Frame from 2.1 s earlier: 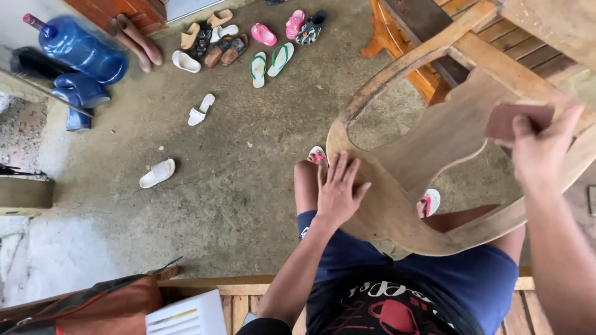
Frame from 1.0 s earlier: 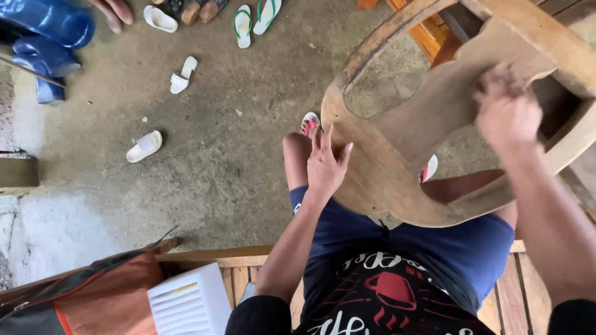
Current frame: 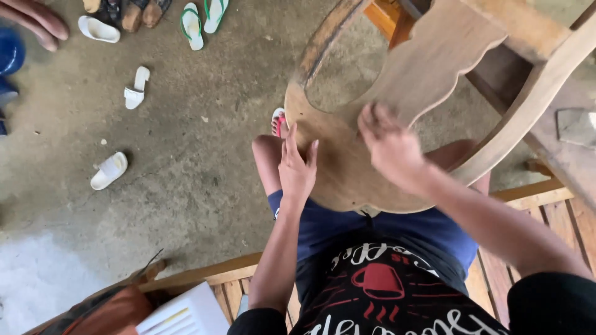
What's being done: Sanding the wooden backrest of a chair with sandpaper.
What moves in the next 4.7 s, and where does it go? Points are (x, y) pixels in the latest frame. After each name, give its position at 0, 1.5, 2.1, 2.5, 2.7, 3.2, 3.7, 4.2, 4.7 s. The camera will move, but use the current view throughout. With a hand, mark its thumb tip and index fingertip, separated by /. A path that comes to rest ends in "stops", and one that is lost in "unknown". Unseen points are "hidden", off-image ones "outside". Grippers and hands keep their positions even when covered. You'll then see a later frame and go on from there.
wooden chair with carved backrest: (424, 65) (428, 70) (423, 77) (411, 83) (415, 83) (418, 89) (413, 88) (407, 93) (405, 95)
reddish-brown sandpaper piece: (374, 119) (401, 119) (480, 87) (545, 152) (526, 162) (466, 174) (419, 184) (406, 172) (400, 166)
left hand: (315, 143)/(295, 123) (344, 151)/(328, 129) (410, 125)/(406, 102) (365, 135)/(410, 140) (384, 127)/(415, 128) (395, 197)/(394, 177) (365, 202)/(383, 172) (361, 203)/(383, 173) (366, 195)/(381, 173)
right hand: (373, 135)/(360, 117) (401, 164)/(389, 111) (478, 122)/(468, 95) (554, 153)/(554, 143) (530, 159)/(535, 157) (471, 174)/(470, 188) (429, 192)/(415, 180) (413, 176)/(399, 172) (419, 163)/(392, 166)

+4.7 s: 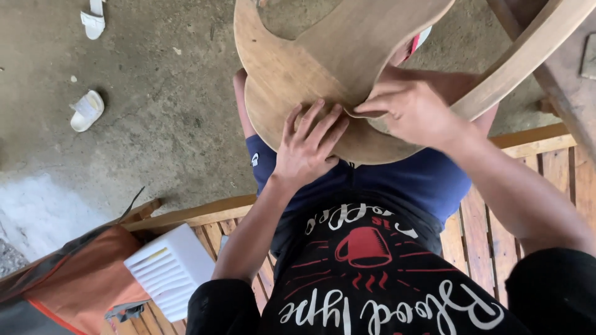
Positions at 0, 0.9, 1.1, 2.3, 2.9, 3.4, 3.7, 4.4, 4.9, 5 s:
wooden chair with carved backrest: (382, 14) (381, 16) (381, 7) outside outside outside outside outside outside outside
reddish-brown sandpaper piece: (370, 112) (434, 110) (408, 134) (254, 16) (281, 43) (268, 35) (274, 36) (260, 14) (252, 1) (272, 30)
left hand: (330, 145)/(346, 119) (321, 135)/(311, 107) (279, 100)/(272, 84) (258, 88)/(243, 73) (263, 91)/(243, 76) (261, 81)/(239, 58) (263, 83)/(239, 58) (260, 78)/(238, 58) stops
right hand: (393, 108)/(359, 111) (473, 124)/(422, 122) (436, 121)/(409, 118) (278, 37)/(248, 24) (293, 39)/(274, 39) (281, 32)/(261, 34) (282, 34)/(265, 37) (266, 23)/(252, 28) (254, 7)/(244, 9) (267, 29)/(256, 31)

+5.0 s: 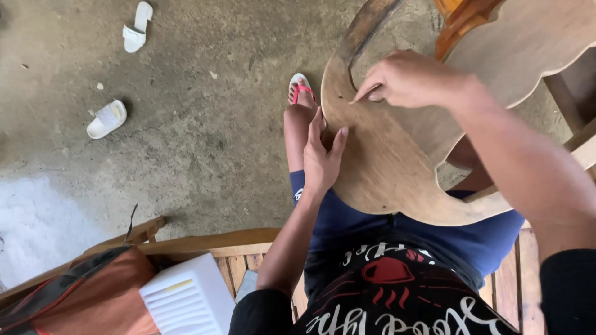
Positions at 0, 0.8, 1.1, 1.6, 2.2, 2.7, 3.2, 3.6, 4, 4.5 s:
wooden chair with carved backrest: (498, 61) (500, 58) (492, 60) (485, 59) (470, 67) (483, 58) (481, 61) (483, 67) (481, 69) (482, 63)
reddish-brown sandpaper piece: (368, 93) (391, 101) (387, 96) (387, 107) (362, 86) (399, 96) (367, 99) (369, 101) (352, 96) (354, 91)
right hand: (365, 92)/(351, 90) (416, 92)/(380, 112) (393, 106)/(382, 91) (393, 100)/(373, 97) (373, 93)/(359, 92) (402, 85)/(389, 86) (358, 106)/(357, 92) (364, 107)/(360, 95) (352, 98)/(348, 88) (361, 97)/(349, 89)

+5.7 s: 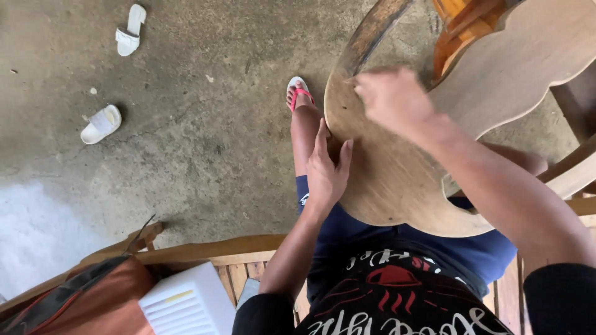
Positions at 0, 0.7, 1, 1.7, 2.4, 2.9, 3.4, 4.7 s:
wooden chair with carved backrest: (498, 74) (501, 63) (507, 59) (515, 59) (507, 72) (502, 71) (507, 73) (502, 75)
reddish-brown sandpaper piece: (359, 81) (365, 74) (388, 86) (462, 80) (417, 116) (436, 104) (439, 96) (421, 96)
right hand: (365, 105)/(364, 110) (386, 92)/(360, 102) (419, 94)/(392, 105) (478, 80)/(480, 54) (451, 130)/(417, 122) (438, 122)/(418, 121) (442, 111)/(426, 107) (436, 117)/(413, 110)

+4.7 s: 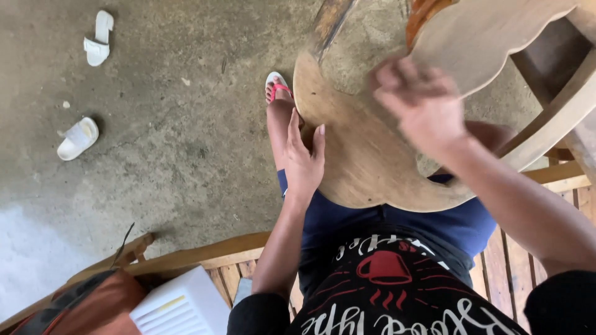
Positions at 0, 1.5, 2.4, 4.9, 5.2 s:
wooden chair with carved backrest: (464, 48) (479, 46) (473, 49) (392, 69) (387, 71)
reddish-brown sandpaper piece: (389, 76) (482, 51) outside (508, 133) (513, 124)
left hand: (323, 127)/(296, 107) (331, 126)/(319, 104) (458, 195)/(487, 160) (371, 182)/(392, 157) (374, 183)/(390, 157)
right hand: (406, 97)/(383, 91) (481, 91)/(476, 52) outside (487, 147)/(483, 142) (494, 142)/(490, 132)

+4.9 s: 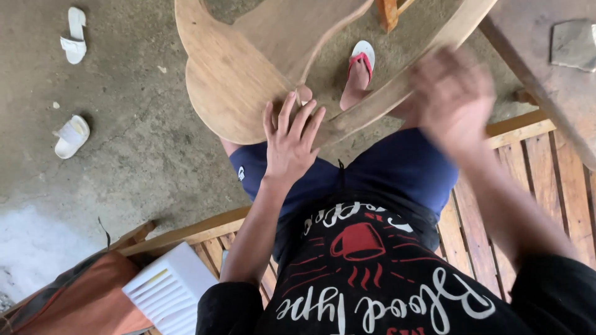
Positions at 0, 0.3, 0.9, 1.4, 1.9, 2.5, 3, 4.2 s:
wooden chair with carved backrest: (307, 19) (302, 21) (302, 30) (298, 27) outside outside outside outside
reddish-brown sandpaper piece: (433, 70) (434, 59) (352, 116) (345, 119) (359, 104) (325, 123) (372, 97) (348, 116)
left hand: (314, 141)/(323, 110) (315, 141)/(320, 110) (306, 126)/(316, 109) (304, 130)/(314, 108) (304, 130)/(306, 106) (304, 135)/(301, 108) (310, 135)/(310, 115) (317, 143)/(314, 115)
right hand: (416, 88)/(410, 84) (421, 81)/(414, 72) (359, 126)/(348, 122) (359, 127)/(348, 137) (360, 111)/(353, 109) (360, 132)/(335, 120) (360, 109)/(356, 106) (356, 135)/(343, 121)

